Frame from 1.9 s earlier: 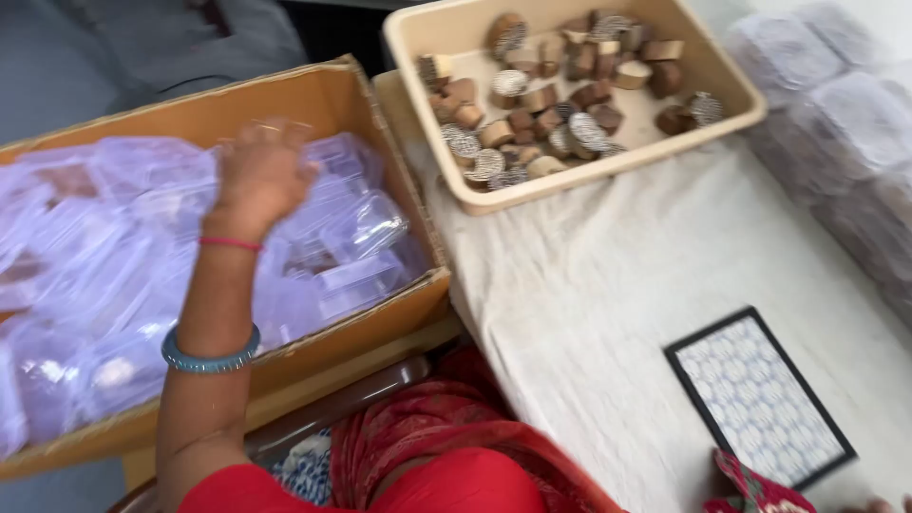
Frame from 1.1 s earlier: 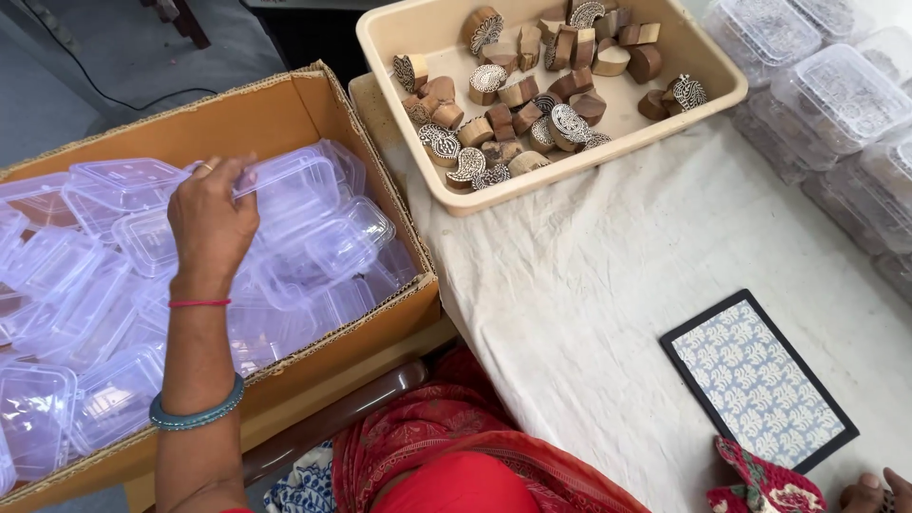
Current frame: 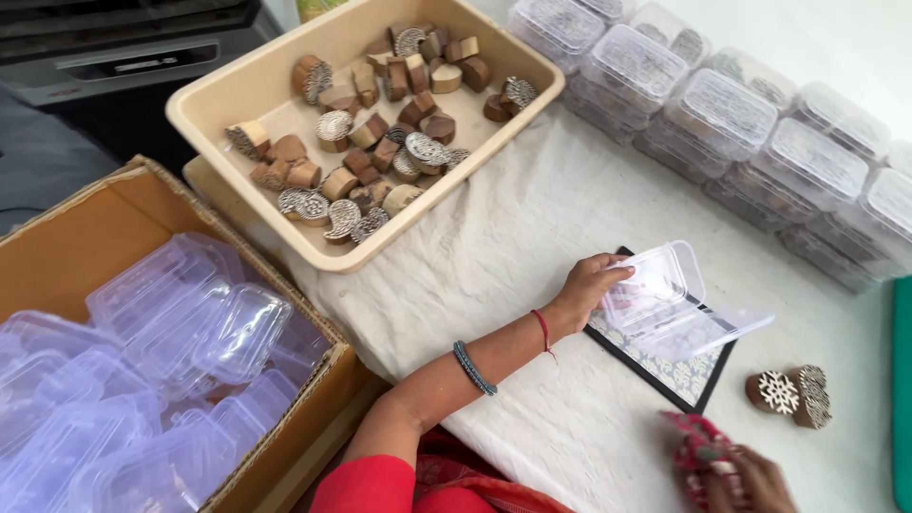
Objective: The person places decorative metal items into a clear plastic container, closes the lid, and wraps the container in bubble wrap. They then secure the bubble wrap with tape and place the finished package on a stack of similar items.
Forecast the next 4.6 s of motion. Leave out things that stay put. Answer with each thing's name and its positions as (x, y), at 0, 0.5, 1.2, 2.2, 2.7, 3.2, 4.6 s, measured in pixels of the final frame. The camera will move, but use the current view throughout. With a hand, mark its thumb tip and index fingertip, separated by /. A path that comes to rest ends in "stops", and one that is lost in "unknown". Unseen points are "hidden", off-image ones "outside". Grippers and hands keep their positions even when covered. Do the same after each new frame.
clear plastic hinged container: (667, 302) (640, 326) (670, 322) (658, 323) (661, 320) (650, 366) (627, 342)
red floral cloth: (705, 453) (723, 274) (693, 307) (674, 301) (684, 317) (772, 288) (731, 281)
left hand: (631, 270)/(635, 264) (639, 308)/(651, 284) (648, 318)/(660, 286) (638, 294)/(645, 284) (649, 315)/(655, 288) (636, 337)/(669, 289) (649, 305)/(647, 268)
right hand: (709, 473)/(715, 447) (699, 316)/(716, 290) (672, 325)/(693, 304) (610, 339)/(609, 318) (629, 343)/(631, 340) (733, 352)/(712, 319) (678, 327)/(697, 297)

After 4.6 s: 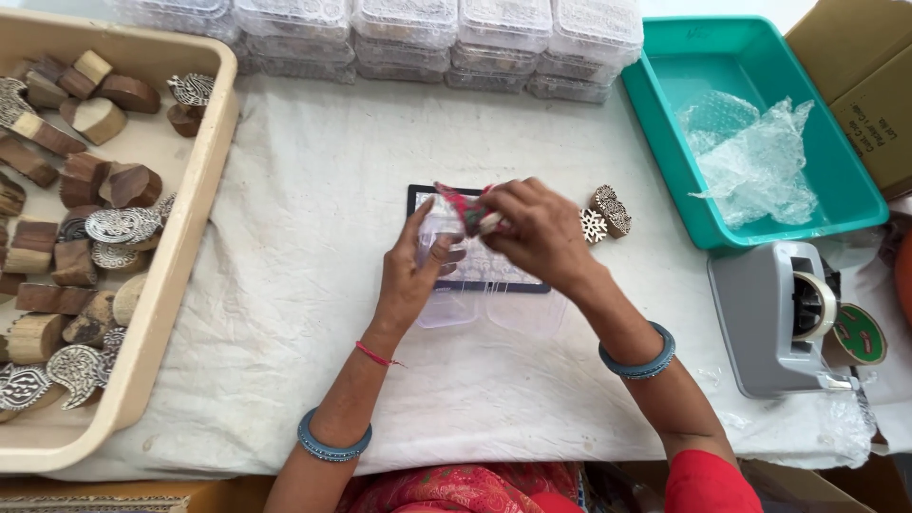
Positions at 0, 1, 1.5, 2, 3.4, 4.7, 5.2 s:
clear plastic hinged container: (459, 278) (460, 232) (454, 236) (460, 242) (447, 210) (479, 248) (451, 260)
red floral cloth: (470, 209) (444, 253) (463, 331) (504, 202) (467, 224) (563, 204) (472, 290)
left hand: (451, 239)/(434, 200) (430, 240)/(418, 209) (404, 233)/(391, 201) (432, 238)/(417, 215) (431, 230)/(421, 207) (437, 240)/(443, 212) (432, 231)/(438, 218)
right hand: (485, 240)/(482, 206) (442, 261)/(454, 217) (461, 324)/(448, 306) (512, 221)/(513, 202) (447, 260)/(428, 236) (578, 196)/(570, 176) (492, 315)/(478, 295)

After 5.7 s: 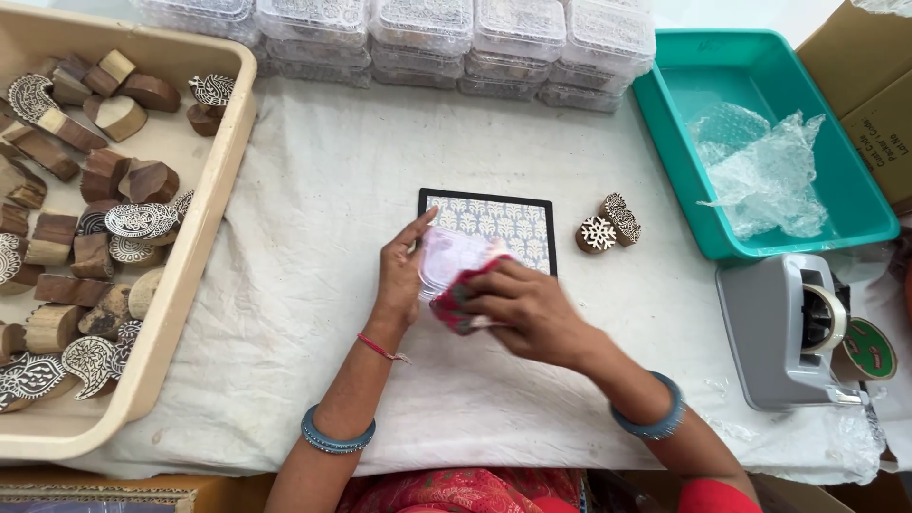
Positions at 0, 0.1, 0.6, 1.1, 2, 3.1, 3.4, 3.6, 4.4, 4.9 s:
clear plastic hinged container: (456, 262) (458, 264) (467, 256) (447, 228) (440, 222) (481, 218) (486, 214) stops
red floral cloth: (467, 296) (512, 274) (519, 248) (501, 217) (528, 204) (635, 303) stops
snowflake-pattern wooden block: (596, 234) (596, 234) (596, 234) (596, 234) (596, 234) (596, 234) (596, 234) (596, 234) (593, 229) (562, 219)
left hand: (436, 243)/(437, 208) (427, 234)/(430, 211) (437, 242)/(439, 229) (421, 244)/(429, 229) (434, 249)/(449, 231) (466, 257)/(429, 197) (460, 254)/(443, 211) (462, 257)/(447, 218) stops
right hand: (485, 316)/(474, 301) (535, 299)/(521, 286) (522, 237)/(514, 220) (497, 227)/(503, 200) (528, 222)/(521, 200) (519, 170)/(530, 185) (531, 155)/(529, 163) (528, 175)/(536, 167) (606, 253)/(597, 205) (560, 244)/(561, 193)

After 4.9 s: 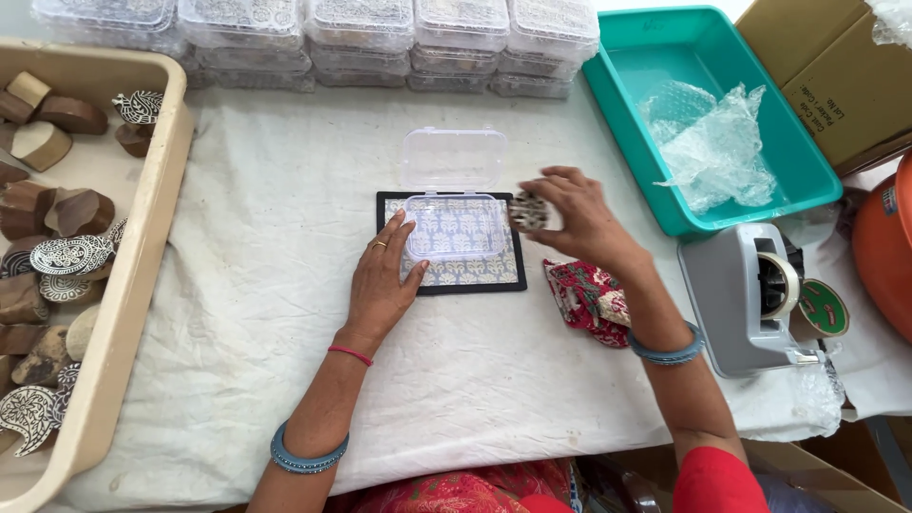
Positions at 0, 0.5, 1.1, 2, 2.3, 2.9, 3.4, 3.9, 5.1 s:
snowflake-pattern wooden block: (527, 214) (431, 225) stops
leaf-pattern wooden block: (581, 204) (581, 204) (578, 199) (475, 230) stops
left hand: (426, 263)/(412, 223) (423, 263)/(411, 221) (423, 266)/(413, 222) (422, 266)/(412, 221) (423, 265)/(412, 220) (435, 266)/(408, 214) (402, 233)/(385, 194) (431, 266)/(419, 225) (428, 268)/(417, 232)
right hand: (527, 239)/(523, 188) (434, 248)/(425, 208) (572, 217)/(591, 180) (493, 225)/(462, 220) (494, 218)/(492, 197) (483, 200)/(490, 163) (497, 219)/(491, 216) (474, 263)/(470, 232) (472, 272)/(471, 212)

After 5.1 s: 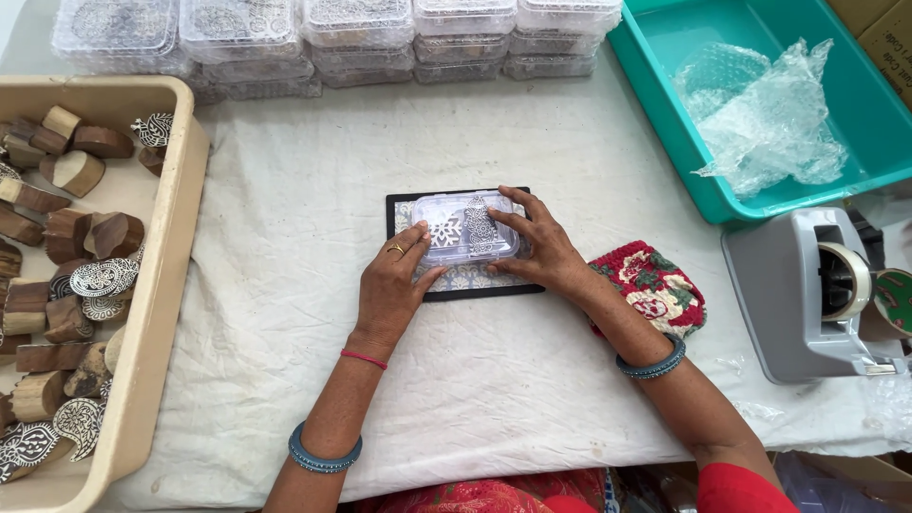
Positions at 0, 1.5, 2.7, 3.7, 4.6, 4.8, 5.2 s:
clear plastic wrap sheet: (770, 121) (770, 121) (770, 121) (770, 121) (779, 72) (779, 51) (611, 136)
left hand: (443, 273)/(429, 238) (441, 263)/(431, 234) (435, 259)/(414, 212) (435, 264)/(426, 224) (430, 259)/(419, 217) (436, 244)/(412, 206) (593, 122)/(587, 89)
right hand: (490, 274)/(486, 212) (488, 267)/(497, 194) (498, 256)/(511, 187) (504, 257)/(518, 202) outside/(894, 12) outside (687, 69)/(669, 54)

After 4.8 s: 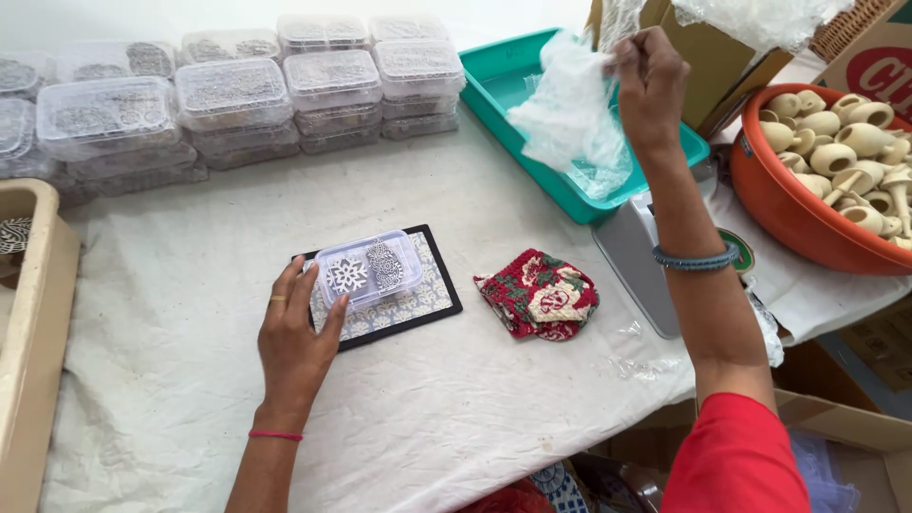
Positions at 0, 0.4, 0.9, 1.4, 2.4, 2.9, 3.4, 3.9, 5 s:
clear plastic wrap sheet: (573, 103) (477, 177) (417, 205) (351, 179) (319, 232) (312, 236) (295, 284) (279, 267) (340, 263)
narrow strip of clear plastic film: hidden hidden hidden (534, 167) (633, 100) (532, 130) stops
bubble wrap piece: (596, 160) (596, 160) (596, 160) (596, 160) (596, 160) (535, 164) (637, 141) (603, 166) (603, 166)
left hand: (345, 297)/(315, 266) (459, 169)/(449, 146) (363, 182)/(373, 143) (268, 190)/(289, 186) (209, 254)/(230, 248) (182, 279)/(205, 280) (162, 306)/(194, 292) (155, 299)/(180, 299) (219, 294)/(233, 279)
right hand: (627, 38)/(624, 55) (512, 116)/(498, 109) (460, 207)/(455, 182) (560, 112)/(571, 101) (671, 77)/(691, 69) (471, 183)/(461, 161) (557, 120)/(581, 86) (317, 179)/(318, 187) (424, 166)/(422, 154)

